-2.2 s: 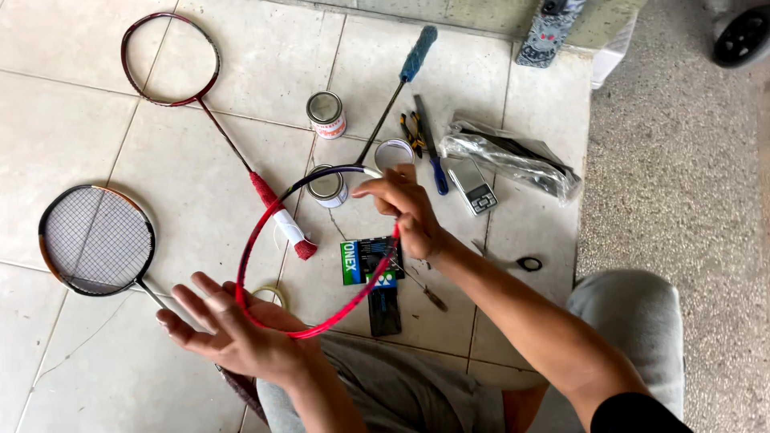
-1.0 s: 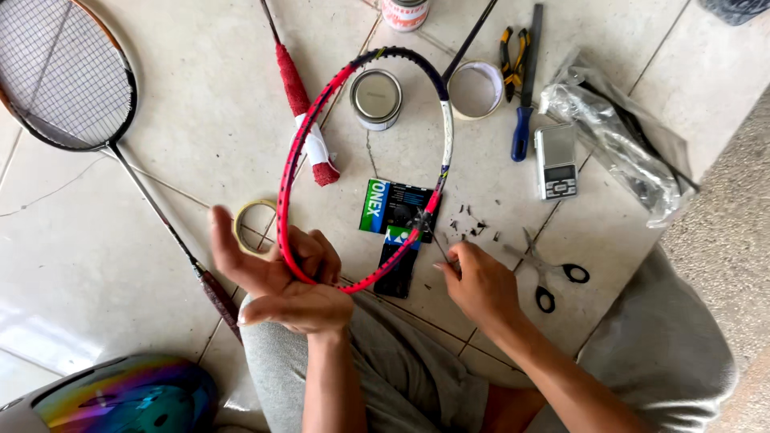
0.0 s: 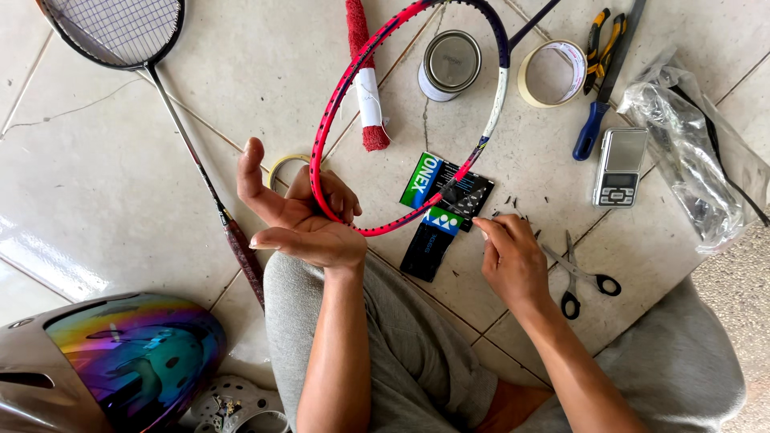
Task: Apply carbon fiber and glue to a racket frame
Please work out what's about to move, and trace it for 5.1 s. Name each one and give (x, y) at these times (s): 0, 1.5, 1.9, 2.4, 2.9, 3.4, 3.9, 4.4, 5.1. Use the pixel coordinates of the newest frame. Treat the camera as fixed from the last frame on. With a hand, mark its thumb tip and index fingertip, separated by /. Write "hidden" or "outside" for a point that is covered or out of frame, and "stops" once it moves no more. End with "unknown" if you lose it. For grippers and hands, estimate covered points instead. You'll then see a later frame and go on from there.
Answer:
pink and navy unstrung badminton racket with blue grip: (505, 47) (508, 35) (492, 35) (497, 40) (504, 39) (505, 41) (504, 43) (525, 41) (546, 70)
thin metal awl with brown handle: (479, 223) (485, 202) (482, 194) (491, 214) (492, 224) (506, 218) (497, 232) (498, 218) (489, 196)
left hand: (260, 241)/(256, 147) (291, 313)/(278, 196) (287, 302)/(281, 193) (257, 265)/(255, 167) (236, 236)/(252, 142) (226, 218)/(256, 141) (227, 203)/(266, 141) (273, 289)/(275, 190) (427, 387)/(447, 336)
right hand: (491, 234)/(476, 220) (523, 210)/(498, 210) (529, 202)/(489, 193) (519, 221)/(497, 212) (507, 233)/(495, 223) (517, 228)/(509, 218) (503, 244)/(498, 234) (525, 229)/(501, 218) (529, 204)/(494, 196)

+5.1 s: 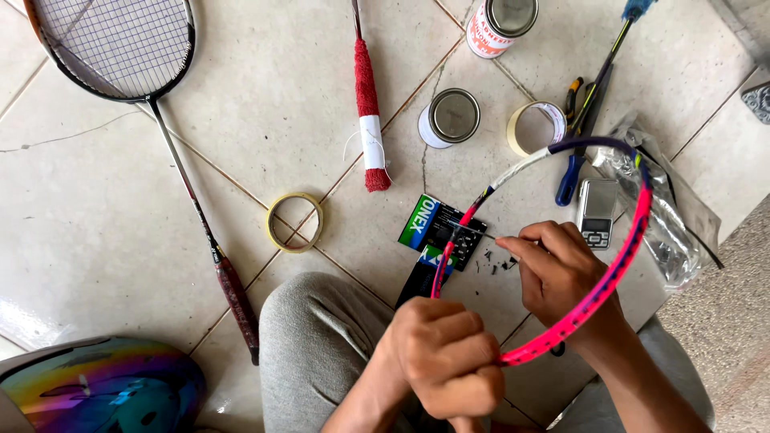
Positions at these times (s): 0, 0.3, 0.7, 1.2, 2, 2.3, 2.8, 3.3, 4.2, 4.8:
pink and navy unstrung badminton racket with blue grip: (571, 141) (569, 156) (567, 159) (569, 157) (582, 168) (578, 167) (578, 159) (588, 123) (533, 117) (505, 124)
thin metal awl with brown handle: (496, 239) (501, 249) (508, 259) (508, 262) (505, 258) (508, 258) (509, 266) (510, 270) (531, 274) (529, 279)
left hand: outside/(478, 381) (521, 379)/(487, 398) (525, 379)/(495, 404) (523, 378)/(490, 400) (559, 393)/(526, 409) (555, 390)/(530, 412) (527, 419)/(513, 404) (400, 421)/(431, 347) (267, 262)/(339, 260) (279, 238)/(339, 251)
right hand: (531, 247)/(499, 239) (543, 257)/(504, 249) (548, 263)/(511, 258) (536, 272)/(510, 264) (557, 267)/(513, 262) (561, 265)/(513, 259) (540, 273)/(513, 267) (530, 283)/(512, 271) (541, 282)/(534, 275) (532, 288)/(532, 281)

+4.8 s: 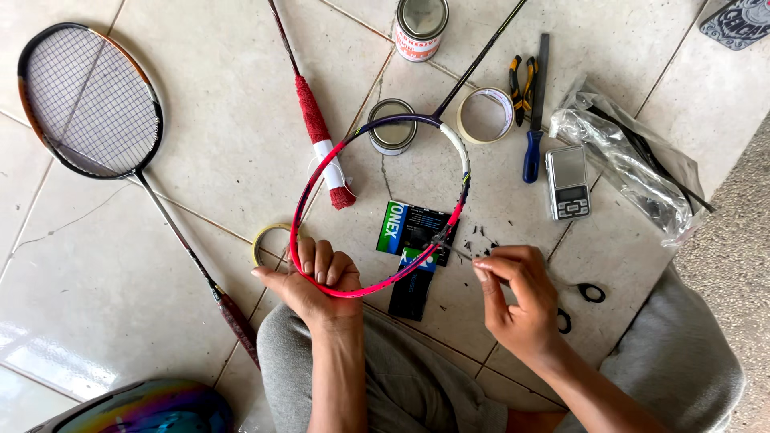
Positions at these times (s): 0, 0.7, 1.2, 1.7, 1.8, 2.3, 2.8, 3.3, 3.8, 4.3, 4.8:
pink and navy unstrung badminton racket with blue grip: (434, 119) (454, 119) (484, 136) (480, 129) (473, 120) (454, 118) (446, 118) (441, 122) stops
thin metal awl with brown handle: (475, 261) (551, 255) (500, 316) (536, 262) (510, 253) (461, 250) (455, 252) (487, 269) (485, 223) (471, 220) (478, 215)
left hand: (250, 267)/(302, 269) (281, 267)/(316, 253) (317, 289)/(367, 261) (343, 304)/(368, 251) (327, 322)/(372, 256) (300, 284)/(362, 248) (299, 283)/(360, 250) (309, 294)/(360, 264) (319, 306)/(361, 274) stops
right hand: (480, 269)/(478, 263) (543, 254)/(535, 248) (442, 320)/(442, 306) (543, 274)/(532, 257) (514, 270)/(514, 257) (482, 257)/(463, 252) (471, 259)/(456, 258) (491, 275)/(482, 267) (503, 232)/(488, 222) (497, 227)/(472, 220) (516, 222)/(481, 214)

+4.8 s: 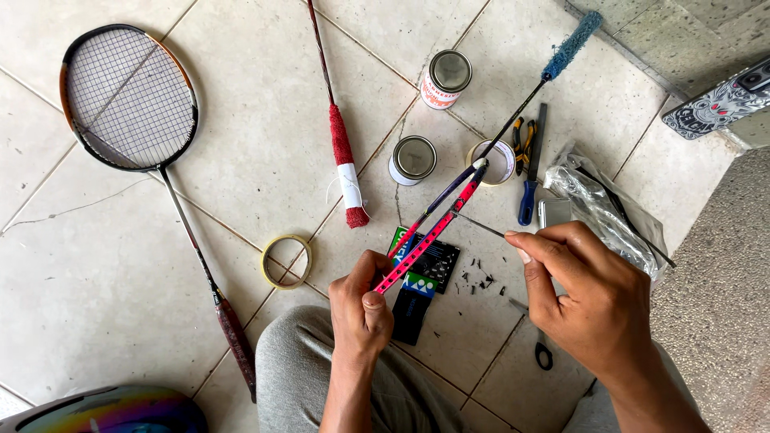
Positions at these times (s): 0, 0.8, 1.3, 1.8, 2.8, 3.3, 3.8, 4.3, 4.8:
thin metal awl with brown handle: (507, 237) (501, 238) (498, 241) (504, 235) (501, 253) (458, 285) (451, 289) (493, 267) (447, 220)
left hand: (369, 301)/(390, 285) (374, 302)/(392, 287) (376, 305)/(391, 291) (375, 300)/(392, 291) (345, 276)/(392, 286) (316, 266)/(379, 273) (312, 265)/(376, 271) (322, 265)/(375, 275) (319, 265)/(378, 275)
right hand: (537, 246)/(511, 236) (533, 248)/(505, 238) (529, 246)/(500, 239) (541, 245)/(508, 234) (505, 253)/(498, 247) (474, 296)/(460, 289) (461, 301)/(449, 294) (496, 279)/(490, 273) (459, 224)/(445, 215)

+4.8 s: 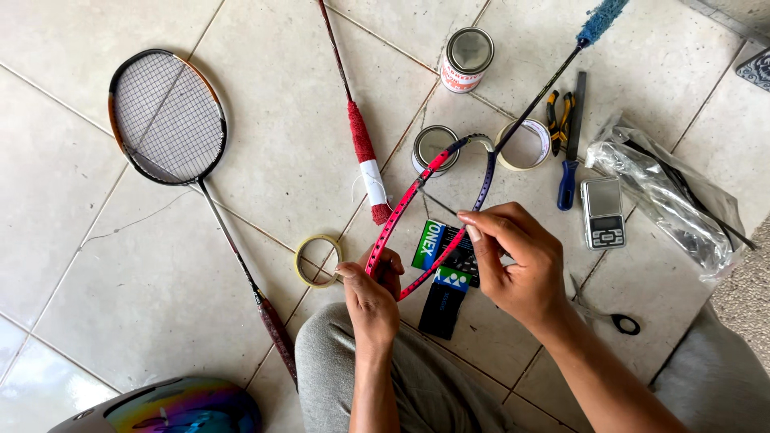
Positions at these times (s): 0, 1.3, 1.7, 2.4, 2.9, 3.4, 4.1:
thin metal awl with brown handle: (461, 216) (452, 210) (446, 203) (494, 219) (507, 275) (481, 273) (483, 274)
left hand: (340, 265)/(401, 272) (338, 261)/(401, 272) (338, 261)/(403, 273) (358, 269)/(413, 281) (370, 265)/(418, 290) (371, 264)/(415, 289) (379, 269)/(417, 294)
right hand: (475, 219)/(459, 211) (461, 215)/(450, 207) (453, 208)/(445, 202) (506, 221)/(490, 216) (522, 282)/(505, 276) (501, 287)/(481, 278) (502, 287)/(481, 277)

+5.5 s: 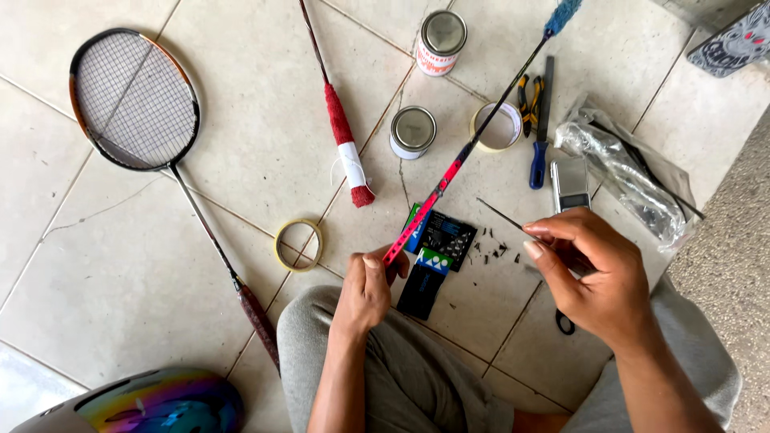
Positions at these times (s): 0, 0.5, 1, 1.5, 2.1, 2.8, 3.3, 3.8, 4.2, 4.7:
thin metal awl with brown handle: (526, 231) (500, 211) (498, 208) (501, 218) (510, 223) (501, 235) (506, 233) (512, 231) (515, 229) (520, 225)
left hand: (370, 255)/(404, 280) (378, 261)/(409, 286) (379, 260)/(408, 288) (384, 261)/(410, 289) (393, 264)/(412, 291) (400, 270)/(416, 295) stops
right hand: (531, 244)/(528, 233) (515, 219)/(500, 213) (514, 216)/(498, 209) (514, 227)/(502, 219) (528, 230)/(511, 223) (518, 242)/(505, 235) (527, 234)/(510, 231) (536, 233)/(517, 229) (540, 234)/(519, 226) (537, 230)/(524, 223)

